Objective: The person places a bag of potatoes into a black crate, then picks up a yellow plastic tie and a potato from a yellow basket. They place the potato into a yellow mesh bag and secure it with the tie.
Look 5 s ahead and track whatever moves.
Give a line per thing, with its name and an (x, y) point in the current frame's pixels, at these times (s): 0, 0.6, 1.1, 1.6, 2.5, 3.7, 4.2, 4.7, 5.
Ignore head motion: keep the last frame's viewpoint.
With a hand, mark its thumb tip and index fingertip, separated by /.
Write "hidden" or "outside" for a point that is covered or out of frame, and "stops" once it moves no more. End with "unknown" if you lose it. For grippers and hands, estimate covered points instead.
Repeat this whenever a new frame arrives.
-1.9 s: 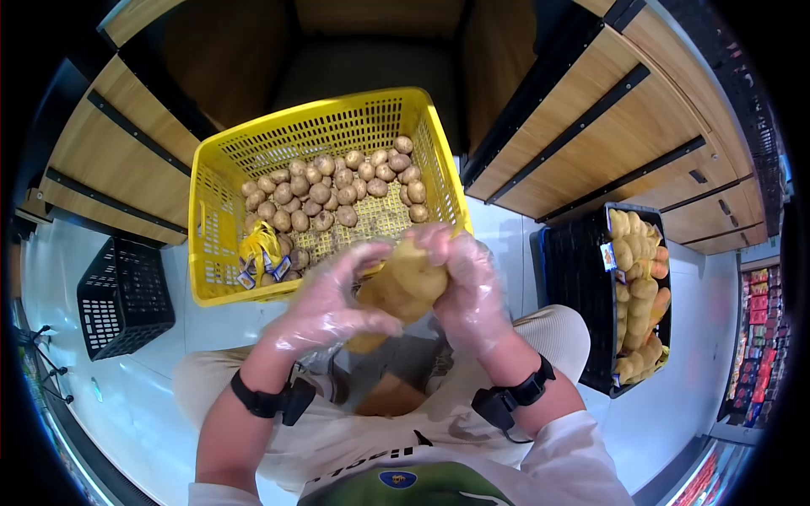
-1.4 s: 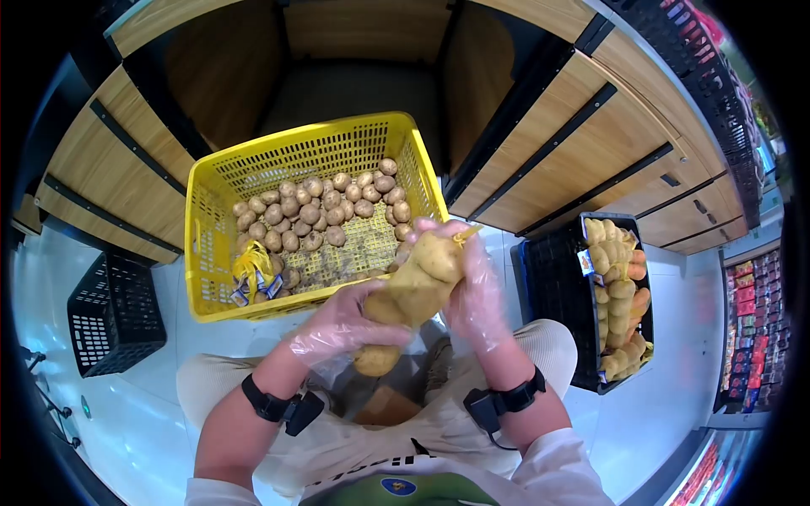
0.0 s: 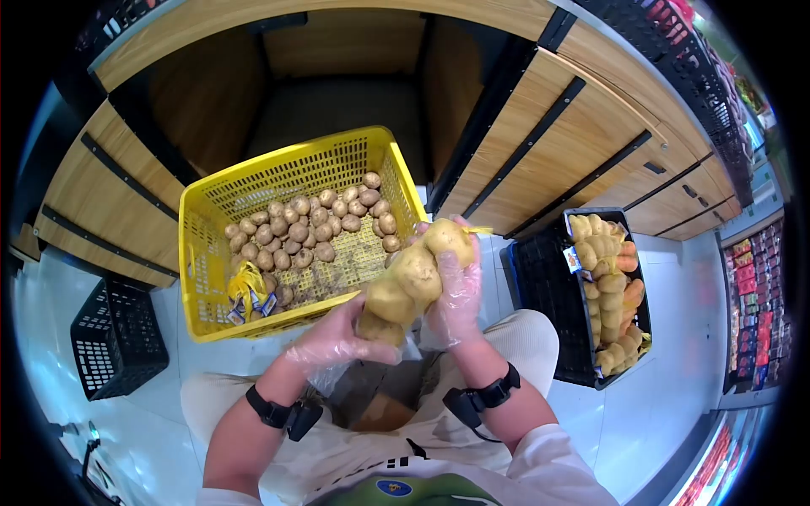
filled mesh bag of potatoes: (410, 281) (441, 273) (469, 273) (463, 269) (663, 256) (631, 312) (629, 318) (628, 325) (633, 332)
left hand: (396, 354)/(396, 293) (436, 316)/(436, 290) (464, 317)/(463, 297) (468, 302)/(466, 274) (375, 210)/(380, 201) (383, 242)/(377, 237) (362, 246)/(358, 245) (370, 250)/(368, 247) (372, 255)/(372, 254)
right hand: (441, 245)/(453, 217) (476, 257)/(470, 235) (521, 255)/(513, 239) (508, 251)/(507, 235) (703, 232)/(696, 227) (662, 291)/(653, 299) (642, 315)/(646, 311) (652, 324)/(647, 327) (655, 340)/(651, 343)

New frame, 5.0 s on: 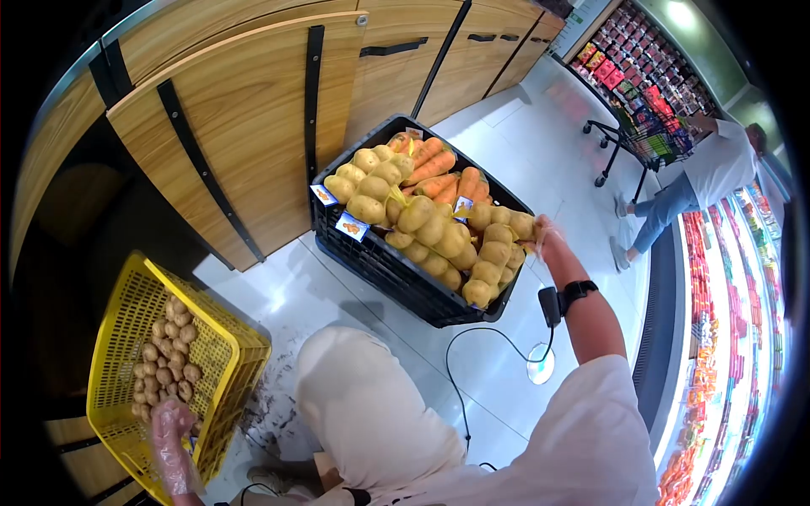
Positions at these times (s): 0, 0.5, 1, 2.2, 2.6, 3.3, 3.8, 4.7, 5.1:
empty yellow mesh bag with label: hidden hidden hidden hidden hidden (161, 494) (160, 491) (158, 482) (160, 477)
left hand: (166, 408)/(172, 400) (171, 416)/(178, 406) (160, 437)/(167, 426) (135, 476)/(137, 476) (138, 465)/(140, 461) (110, 482)/(108, 477) unknown
right hand: (534, 213)/(532, 218) (535, 220)/(527, 229) (568, 209)/(569, 209) (187, 433)/(190, 432) (183, 406)/(184, 408) (149, 466)/(141, 459) outside/(145, 505) (183, 445)/(182, 446) (183, 446)/(182, 449)

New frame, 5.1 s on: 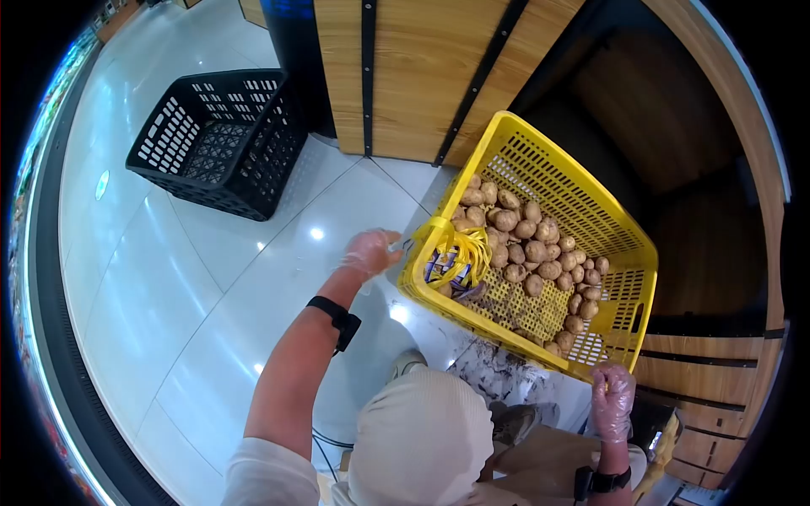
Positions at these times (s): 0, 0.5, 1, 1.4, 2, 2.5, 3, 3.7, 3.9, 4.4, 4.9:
empty yellow mesh bag with label: (433, 226) (434, 221) (468, 209) (697, 308) (685, 351) (661, 390) (641, 377) (635, 380) (633, 384) (633, 393) (630, 396)
left hand: (401, 250)/(398, 233) (399, 230)/(396, 227) (425, 184)/(425, 177) (681, 249)/(695, 239) (672, 331)/(677, 319) (639, 413)/(623, 400) (626, 388)/(612, 394) (618, 381)/(607, 392) (613, 383)/(601, 394) (621, 386)/(620, 376) (622, 401)/(622, 388)
right hand: (600, 374)/(599, 374) (606, 387)/(604, 386) (625, 392)/(625, 391) (618, 386)/(651, 337) (659, 360)/(649, 355) (665, 358)/(651, 356) (650, 349)/(633, 357) (621, 386)/(626, 363) (612, 396)/(614, 379) (609, 390)/(605, 383) (605, 393)/(600, 387)

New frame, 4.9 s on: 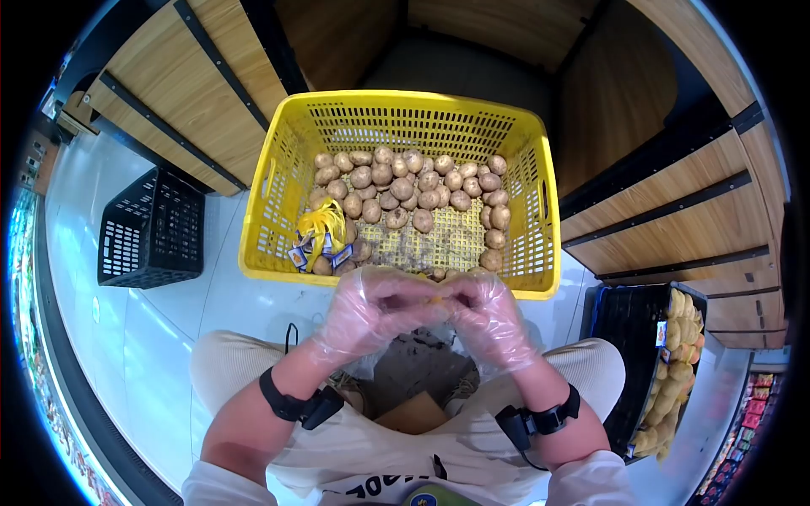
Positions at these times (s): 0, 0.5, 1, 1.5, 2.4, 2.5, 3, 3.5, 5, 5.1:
empty yellow mesh bag with label: (437, 300) (436, 286) (439, 288) (437, 291) (434, 288) (449, 279) (466, 279) (473, 281) (459, 277) (460, 277)
left hand: (439, 310)/(437, 292) (426, 297)/(426, 291) (431, 299)/(430, 291) (429, 295)/(430, 294) (427, 293)/(425, 289) (433, 290)/(431, 282) (438, 300)/(433, 291) (447, 317)/(437, 309) (444, 303)/(425, 303) (438, 294)/(419, 296)
right hand: (441, 305)/(439, 299) (441, 299)/(439, 302) (438, 298)/(437, 306) (440, 299)/(437, 310) (438, 297)/(437, 309) (445, 284)/(444, 294) (479, 262)/(467, 266) (500, 253)/(487, 252) (462, 280)/(474, 271) (471, 276)/(484, 271)

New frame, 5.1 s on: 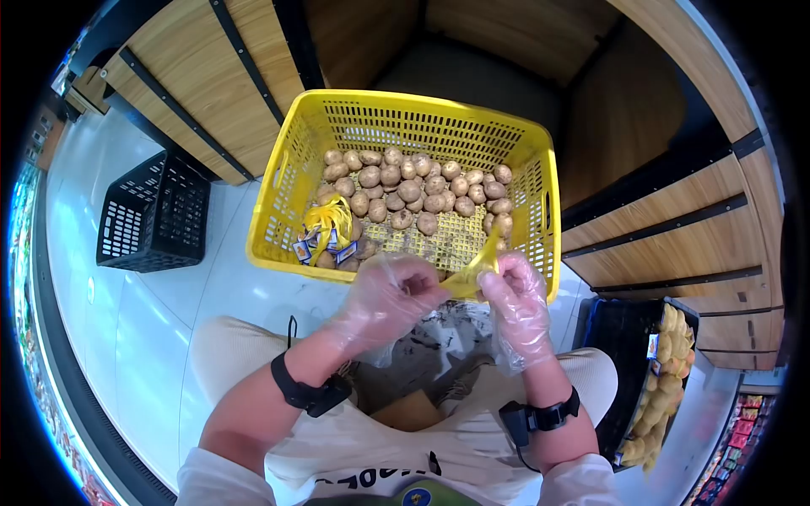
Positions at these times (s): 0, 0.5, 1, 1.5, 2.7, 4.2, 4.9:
empty yellow mesh bag with label: (468, 277) (472, 296) (465, 309) (471, 298) (458, 285) (424, 250) (431, 257)
left hand: (447, 292)/(428, 293) (436, 319)/(428, 316) (447, 326)/(434, 315) (460, 311)/(453, 297) (451, 285)/(443, 281) (314, 233)/(300, 224) (332, 247)/(316, 226)
right hand: (479, 276)/(491, 273) (485, 284)/(501, 262) (494, 279)/(509, 257) (457, 296)/(475, 268) (461, 282)/(461, 276) (435, 257)/(435, 261) (442, 253)/(442, 254)

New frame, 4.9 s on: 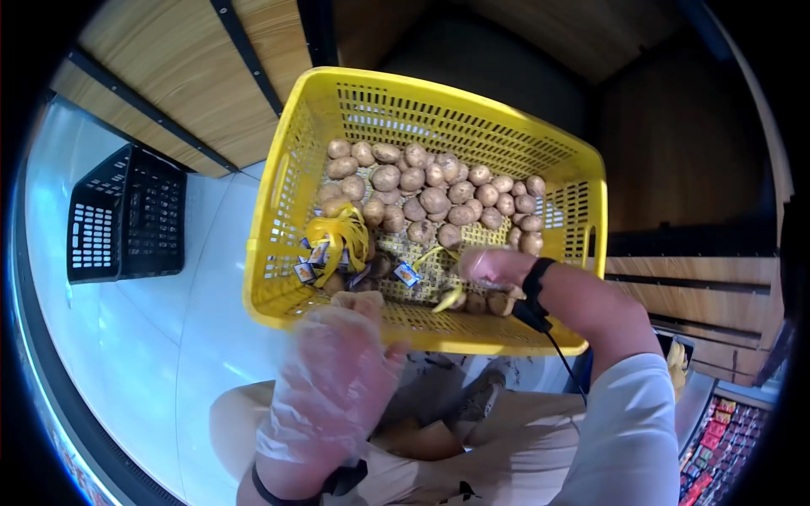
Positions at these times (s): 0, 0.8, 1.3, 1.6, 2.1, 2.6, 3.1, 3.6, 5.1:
empty yellow mesh bag with label: (453, 276) (579, 387) (543, 369) (557, 369) (555, 383) (541, 391) (556, 371) (556, 378) (555, 401)
left hand: (386, 345)/(362, 317) (559, 431)/(565, 398) (527, 397)/(525, 392) (521, 397)/(521, 396) (523, 385)/(525, 368) (534, 400)/(524, 403) (536, 391)/(522, 400) (547, 388)/(545, 382) (547, 399)/(547, 395)
right hand: (465, 273)/(465, 274) (538, 422)/(523, 403) (547, 401)/(543, 378) (567, 396)/(558, 379) (556, 388)/(567, 377) (538, 399)/(548, 388) (556, 380)/(559, 373) (549, 390)/(558, 379) (551, 407)/(559, 397)

